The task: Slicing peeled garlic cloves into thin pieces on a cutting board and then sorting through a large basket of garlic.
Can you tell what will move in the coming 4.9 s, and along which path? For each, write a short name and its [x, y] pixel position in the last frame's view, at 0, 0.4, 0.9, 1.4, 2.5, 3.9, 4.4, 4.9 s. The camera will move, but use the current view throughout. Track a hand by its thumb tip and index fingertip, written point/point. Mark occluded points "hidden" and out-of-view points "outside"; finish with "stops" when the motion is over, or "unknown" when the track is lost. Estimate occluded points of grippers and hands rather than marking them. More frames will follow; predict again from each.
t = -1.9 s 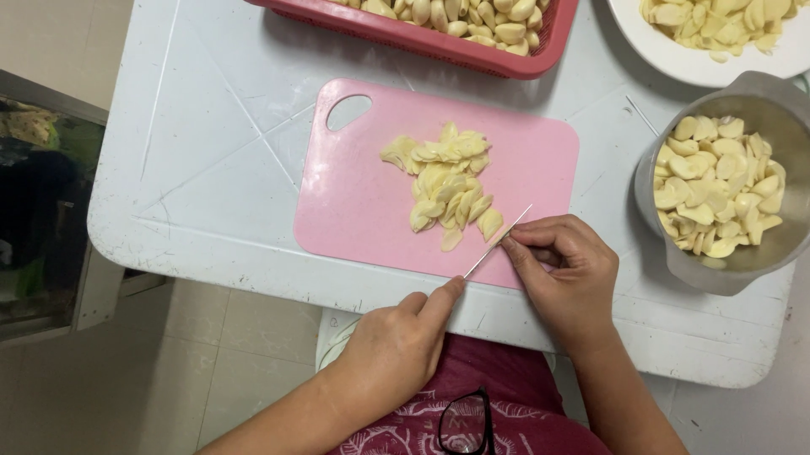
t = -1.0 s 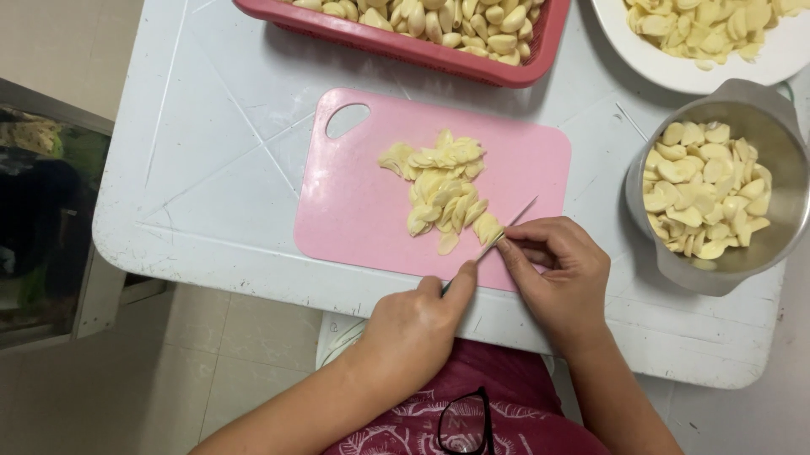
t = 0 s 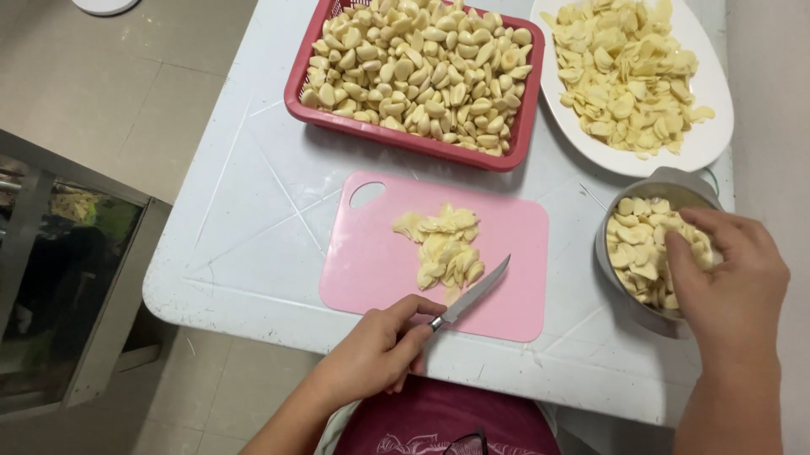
green-handled paring knife: [448, 316] [437, 297] [435, 295] [434, 294] [434, 293] [428, 290] [416, 285] [360, 273]
left hand: [426, 327]/[444, 318] [413, 318]/[433, 295] [409, 313]/[427, 290] [407, 309]/[425, 288] [407, 311]/[424, 290] [397, 307]/[415, 285] [389, 305]/[400, 276] [342, 286]/[337, 273]
right hand: [678, 236]/[688, 213] [504, 127]/[504, 85] [439, 102]/[442, 89] [431, 105]/[425, 96] [429, 94]/[431, 46] [383, 77]/[383, 59] [317, 91]/[317, 76] [396, 76]/[386, 67]

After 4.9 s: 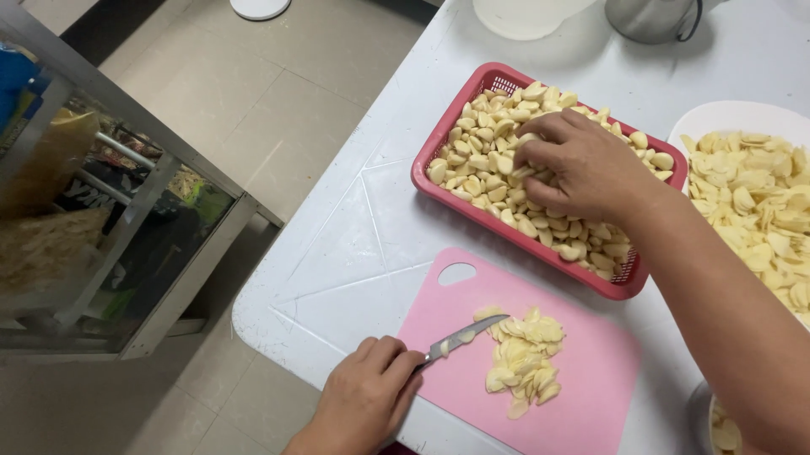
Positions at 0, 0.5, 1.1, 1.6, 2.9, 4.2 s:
handful of peeled garlic cloves: hidden hidden hidden [435, 124] hidden [454, 118]
left hand: [419, 373]/[418, 358] [464, 162]/[465, 164] [458, 157]/[462, 158] [436, 131]/[447, 118] [484, 154]/[496, 149] [467, 112]/[464, 113]
right hand: [529, 182]/[520, 169] [506, 202]/[515, 177] [494, 118]/[483, 113] [499, 145]/[497, 134] [529, 193]/[537, 166] [475, 143]/[484, 122]

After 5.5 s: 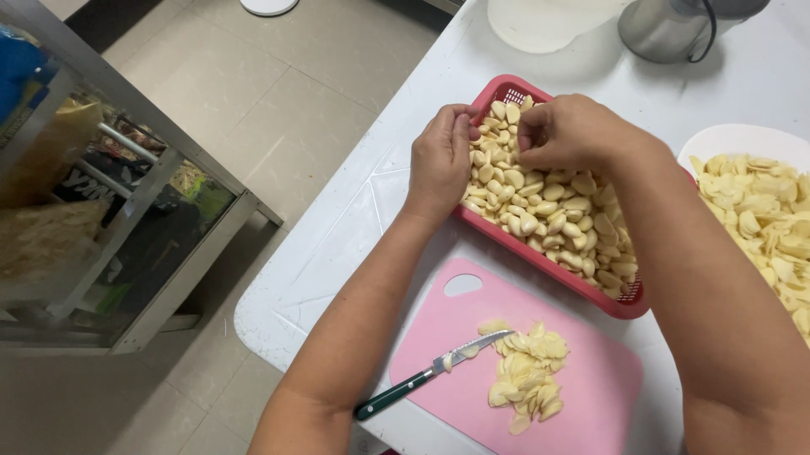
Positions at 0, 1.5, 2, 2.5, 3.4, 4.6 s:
left hand: [460, 116]/[478, 114] [468, 119]/[480, 117] [469, 118]/[482, 116] [481, 131]/[497, 122] [517, 161]/[516, 150] [512, 118]/[519, 120]
right hand: [514, 165]/[528, 156] [570, 113]/[547, 108] [594, 109]/[563, 110] [581, 106]/[545, 110] [590, 180]/[589, 142] [591, 165]/[575, 149]

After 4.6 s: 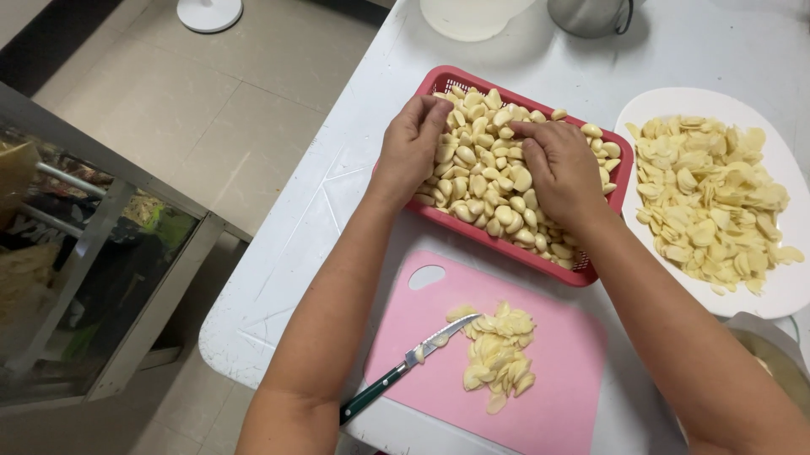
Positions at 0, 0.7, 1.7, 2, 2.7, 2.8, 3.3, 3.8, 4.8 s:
left hand: [444, 106]/[452, 108] [449, 119]/[454, 127] [434, 112]/[448, 112] [441, 114]/[452, 115] [445, 113]/[453, 118] [443, 112]/[452, 117] [448, 117]/[450, 125] [489, 101]/[487, 109] [451, 132]/[446, 126]
right hand: [527, 143]/[511, 129] [515, 130]/[498, 126] [583, 142]/[575, 120] [530, 188]/[550, 145] [514, 121]/[507, 111] [514, 126]/[510, 117] [544, 84]/[534, 87] [576, 106]/[552, 92] [553, 142]/[533, 119]

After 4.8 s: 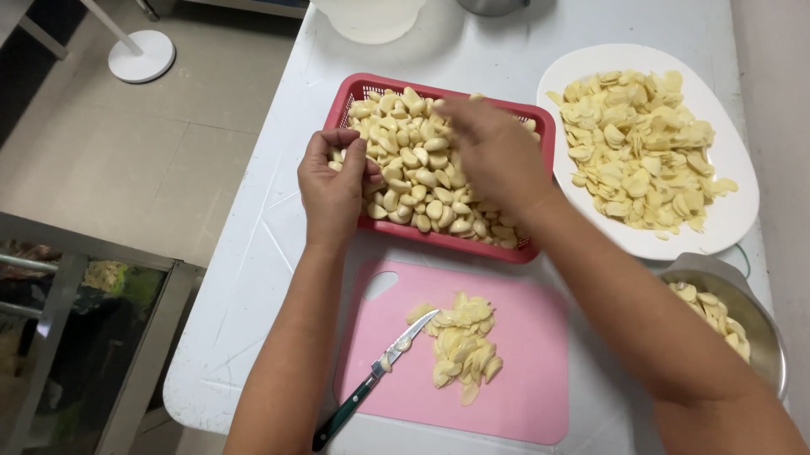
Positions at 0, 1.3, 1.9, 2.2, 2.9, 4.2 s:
right hand: [458, 131]/[435, 112] [458, 134]/[455, 120] [529, 78]/[504, 100] [551, 158]/[532, 143] [531, 142]/[518, 128] [440, 173]/[439, 165]

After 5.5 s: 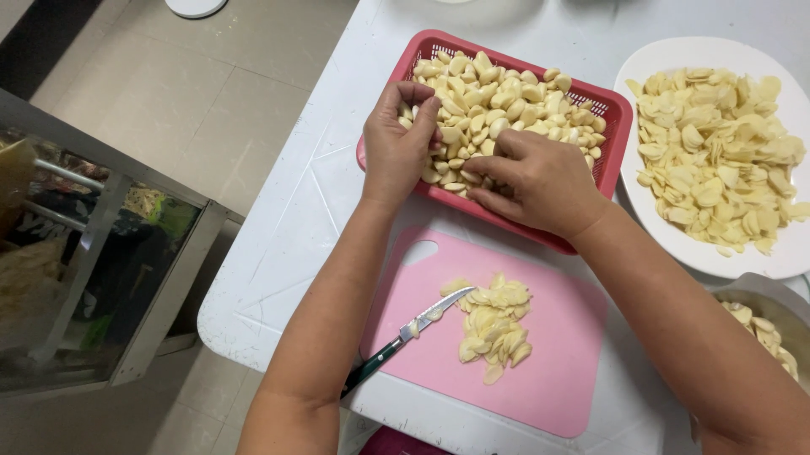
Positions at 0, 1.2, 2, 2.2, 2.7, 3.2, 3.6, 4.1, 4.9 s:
right hand: [470, 185]/[472, 168] [514, 190]/[496, 185] [505, 197]/[500, 187] [502, 198]/[472, 199] [551, 143]/[555, 128] [458, 181]/[463, 166] [508, 159]/[511, 150] [499, 180]/[508, 168] [496, 171]/[510, 168]

